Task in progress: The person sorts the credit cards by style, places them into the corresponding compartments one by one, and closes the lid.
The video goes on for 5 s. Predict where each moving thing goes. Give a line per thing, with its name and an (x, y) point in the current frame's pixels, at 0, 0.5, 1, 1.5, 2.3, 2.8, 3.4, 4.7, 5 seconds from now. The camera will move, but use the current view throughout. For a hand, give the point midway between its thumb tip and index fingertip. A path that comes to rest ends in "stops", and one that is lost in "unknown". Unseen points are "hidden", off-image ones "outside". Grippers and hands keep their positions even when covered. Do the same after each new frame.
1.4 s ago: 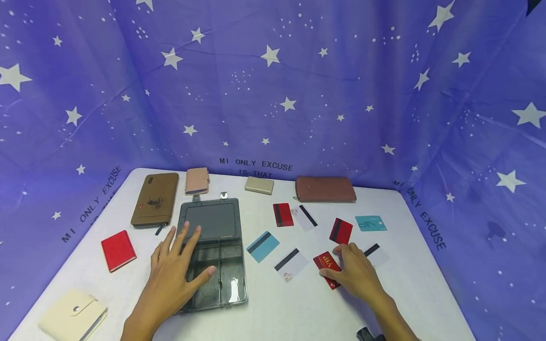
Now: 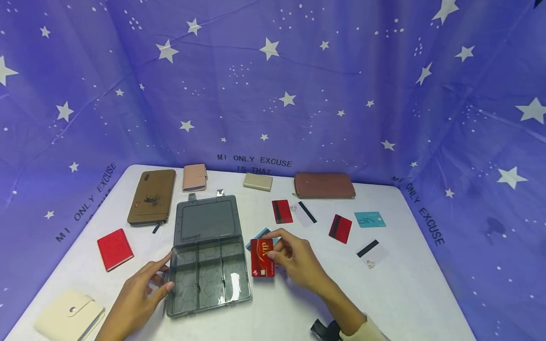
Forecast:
red VIP card: (262, 258) (232, 275) (235, 285) stops
blue card with black stripe: (259, 237) (259, 237) (259, 237) (260, 245) (241, 240) (210, 278) (211, 287) stops
red card with black stripe: (282, 211) (282, 211) (282, 211) (282, 211) (282, 211) (282, 211) (282, 211) (272, 222) (247, 241)
right hand: (278, 247) (246, 262) (251, 257) (270, 247) (257, 229) (224, 265) (224, 270) (281, 213) (259, 227)

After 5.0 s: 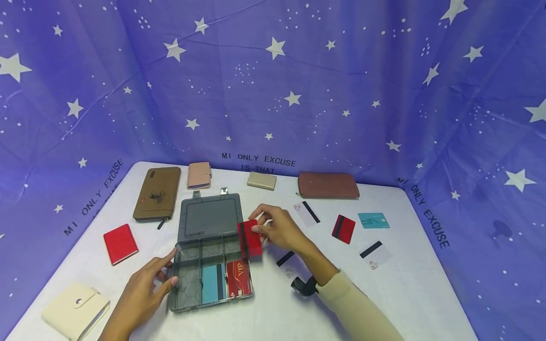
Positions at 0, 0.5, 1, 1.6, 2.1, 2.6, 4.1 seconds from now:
red card with black stripe: (250, 239) (236, 257) (241, 280) stops
white card with black stripe: (291, 262) (291, 262) (291, 262) (291, 261) (282, 267) (237, 258) (186, 288)
right hand: (263, 225) (250, 244) (247, 272) (291, 260) (290, 261) (250, 244) (311, 206)

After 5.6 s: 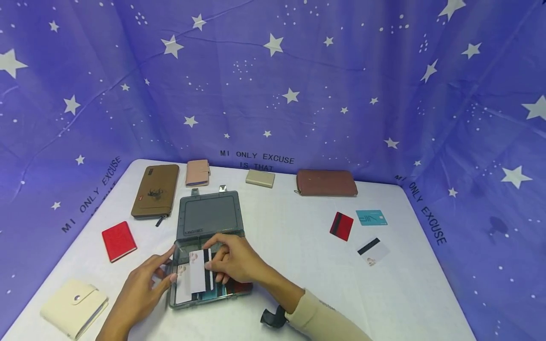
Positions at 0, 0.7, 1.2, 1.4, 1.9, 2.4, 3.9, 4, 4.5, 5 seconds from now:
white card with black stripe: (200, 270) (187, 283) stops
red card with black stripe: (341, 225) (341, 225) (341, 225) (341, 225) (342, 225) (318, 235) (237, 274) stops
right hand: (216, 258) (199, 282) (242, 249) (282, 235) (354, 223) (332, 226) (271, 256) (288, 252) (366, 249) (378, 259)

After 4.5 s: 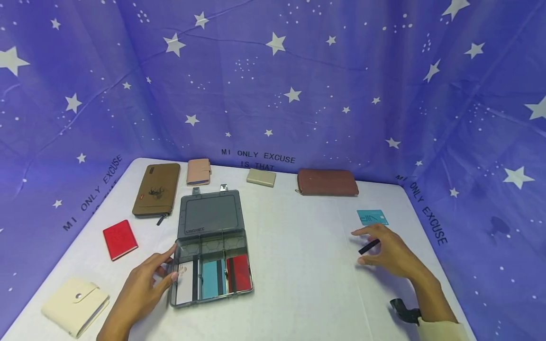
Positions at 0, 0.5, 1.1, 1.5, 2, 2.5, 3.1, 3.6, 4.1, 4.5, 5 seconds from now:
white card with black stripe: (372, 251) (375, 258) (321, 276) (252, 282) (189, 279) stops
teal VIP card: (373, 217) (373, 217) (373, 217) (373, 217) (373, 217) (373, 217) (373, 217) (370, 216) (343, 237) (293, 252) (230, 266)
right hand: (367, 248) (379, 259) (328, 265) (265, 264) (210, 260) (235, 244) (339, 214) (378, 213) (350, 228) (301, 238) (247, 252)

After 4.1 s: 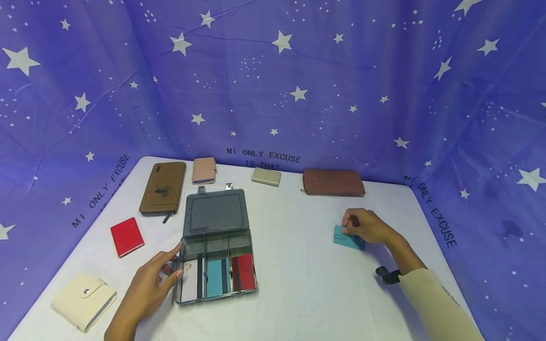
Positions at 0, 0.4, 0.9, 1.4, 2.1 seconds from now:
teal VIP card: (349, 238) (297, 253) (234, 266) (221, 274) (221, 274)
right hand: (356, 229) (306, 239) (252, 252) (256, 219) (261, 200)

